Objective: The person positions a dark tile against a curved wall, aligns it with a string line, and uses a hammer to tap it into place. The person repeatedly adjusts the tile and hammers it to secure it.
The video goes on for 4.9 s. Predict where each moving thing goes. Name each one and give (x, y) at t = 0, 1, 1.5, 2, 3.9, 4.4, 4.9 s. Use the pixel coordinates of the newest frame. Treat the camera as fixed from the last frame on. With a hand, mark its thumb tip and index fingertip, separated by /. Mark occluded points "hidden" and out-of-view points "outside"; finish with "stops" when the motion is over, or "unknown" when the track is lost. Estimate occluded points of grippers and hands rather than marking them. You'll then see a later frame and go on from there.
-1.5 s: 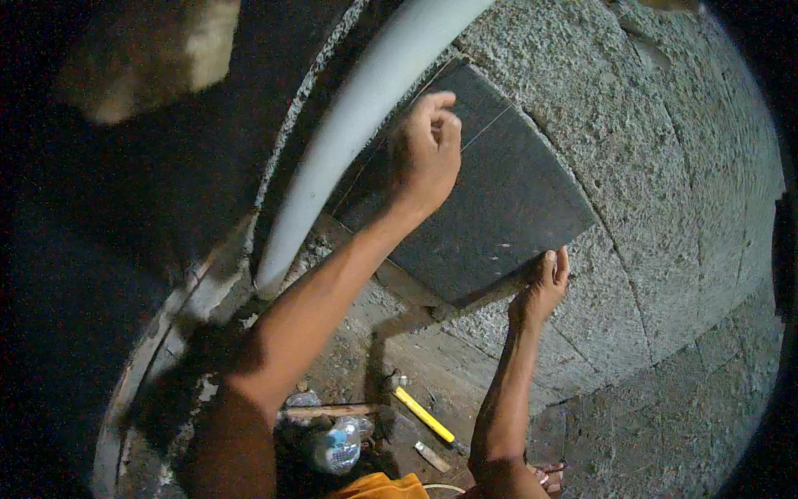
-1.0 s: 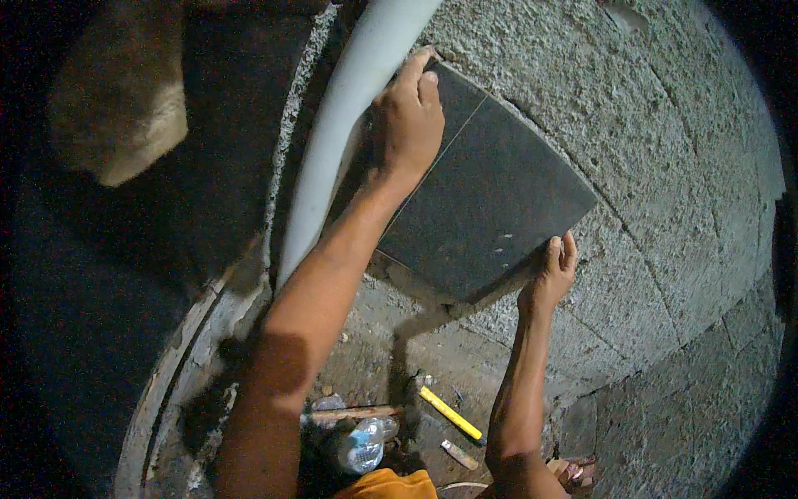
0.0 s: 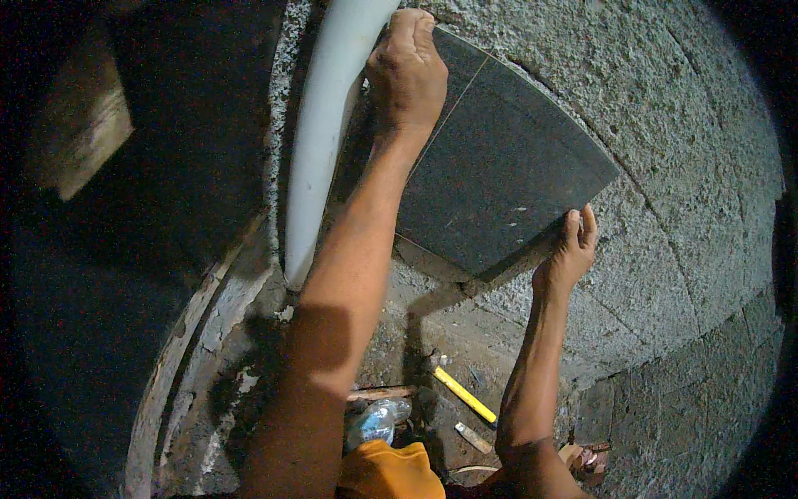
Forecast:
dark gray tile: (481, 158) (486, 159) (485, 156) (486, 157) (518, 152) (470, 174) (476, 171)
left hand: (425, 14)/(424, 15) (429, 16)/(428, 19) (422, 33)/(427, 19) (418, 50)/(417, 28) unknown
right hand: (576, 212)/(583, 203) (577, 213)/(586, 205) (575, 213)/(584, 206) (576, 215)/(584, 206) (585, 230)/(585, 224) (585, 225)/(579, 220) (593, 213)/(596, 205)

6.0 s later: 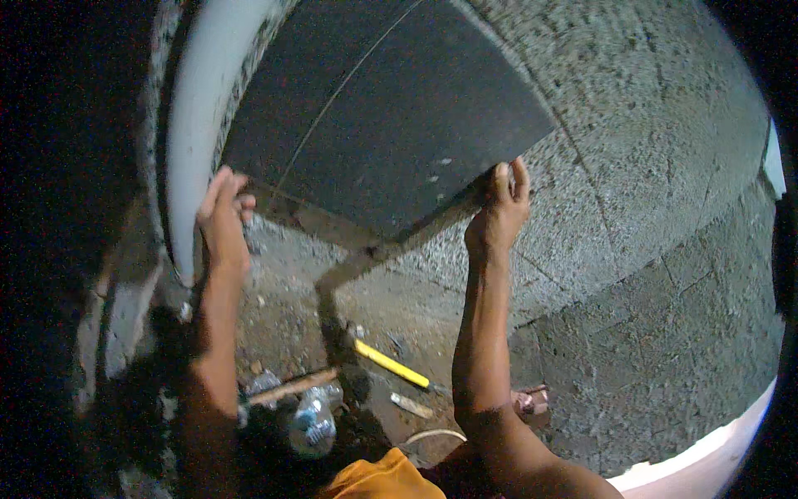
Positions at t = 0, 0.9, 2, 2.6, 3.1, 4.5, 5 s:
dark gray tile: (384, 106) (380, 116) (393, 110) (390, 103) (387, 104) (385, 143) (390, 130)
right hand: (500, 165)/(508, 156) (492, 168)/(495, 158) (509, 173)/(515, 161) (506, 168)/(513, 157) (504, 168)/(513, 159) (485, 174)/(488, 164) (509, 164)/(520, 152)

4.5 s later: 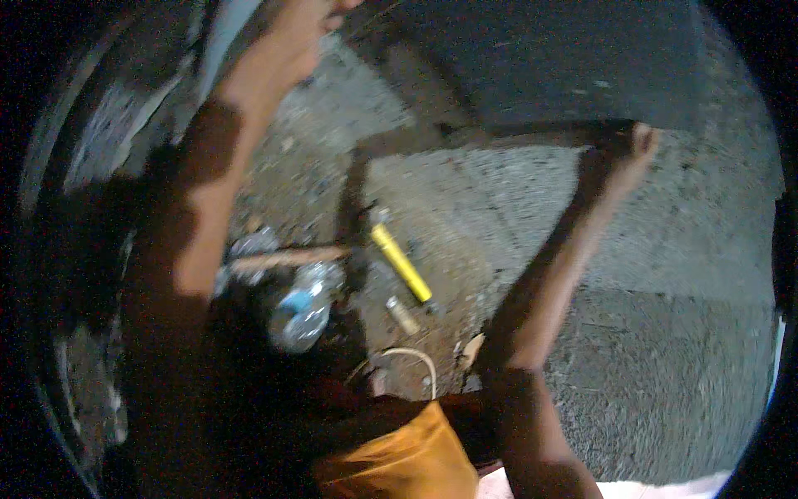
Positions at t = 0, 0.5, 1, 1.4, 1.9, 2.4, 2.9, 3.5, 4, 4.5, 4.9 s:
dark gray tile: (542, 31) (559, 23) (562, 2) (563, 2) (563, 1) outside (564, 6) outside outside outside outside
right hand: (607, 124)/(612, 117) (644, 131)/(646, 128) (641, 135)/(640, 128) (640, 136)/(642, 132) (642, 135)/(643, 132) (642, 133)/(643, 128) (638, 130)/(641, 128) (625, 114)/(625, 108) (624, 116)/(621, 113) (629, 120)/(624, 113) (631, 126)/(628, 123)

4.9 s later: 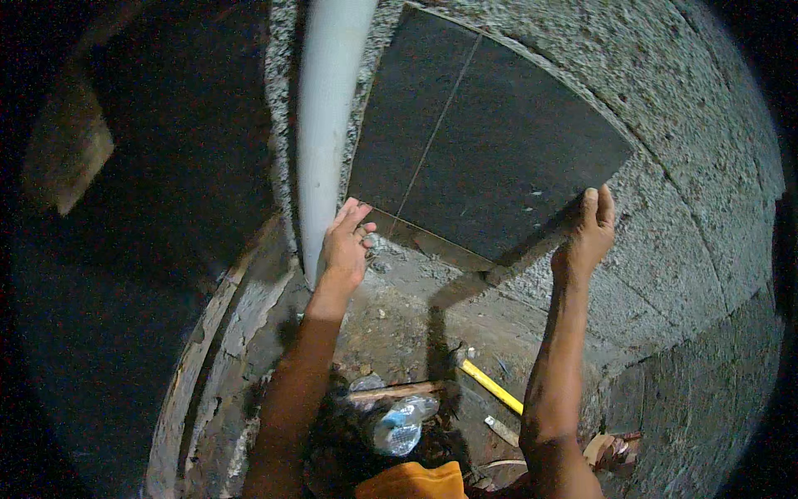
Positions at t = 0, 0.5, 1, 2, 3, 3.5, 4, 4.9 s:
dark gray tile: (480, 140) (481, 137) (481, 148) (490, 153) (481, 143) (480, 145) (480, 145) (480, 138)

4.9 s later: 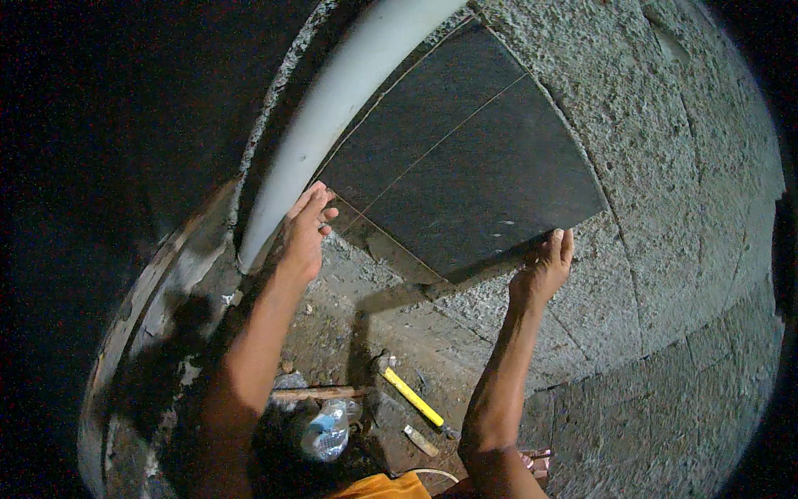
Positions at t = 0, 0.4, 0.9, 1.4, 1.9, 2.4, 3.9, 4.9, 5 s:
dark gray tile: (468, 160) (467, 163) (465, 163) (466, 166) (470, 162) (459, 188) (468, 183) (460, 177) (466, 173)
right hand: (559, 233)/(564, 225) (562, 232)/(569, 225) (558, 232)/(563, 223) (561, 232)/(560, 229) (565, 230)/(569, 222) (541, 235)/(551, 241) (550, 234)/(562, 219) (549, 229)/(550, 222) (561, 231)/(562, 223)

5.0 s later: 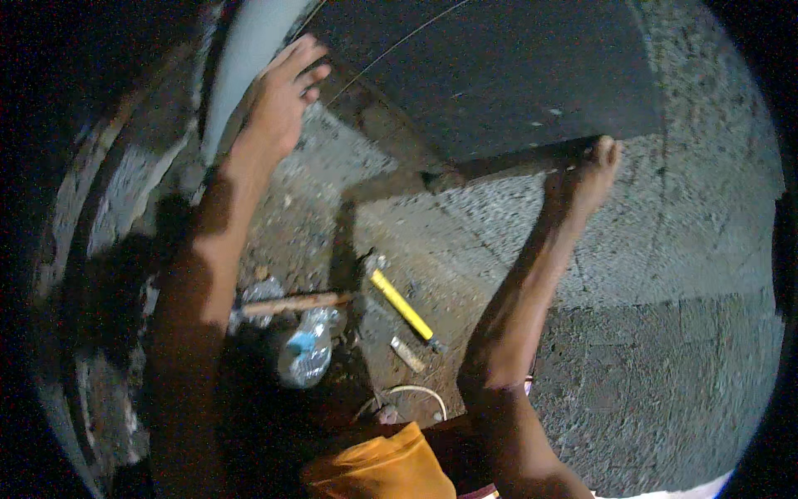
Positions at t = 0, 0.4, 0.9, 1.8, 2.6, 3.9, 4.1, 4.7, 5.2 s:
dark gray tile: (499, 44) (496, 42) (503, 30) (500, 32) (533, 42) (525, 45) (530, 43) (535, 38) (525, 32)
left hand: (306, 48)/(309, 43) (302, 57)/(302, 54) stops
right hand: (599, 142)/(600, 134) (603, 142)/(604, 136) (597, 140)/(599, 136) (594, 138)/(595, 133) (595, 134)/(593, 129) (584, 129)/(584, 121) (585, 124)/(585, 117) (581, 114)/(583, 107) (581, 108)/(584, 103)

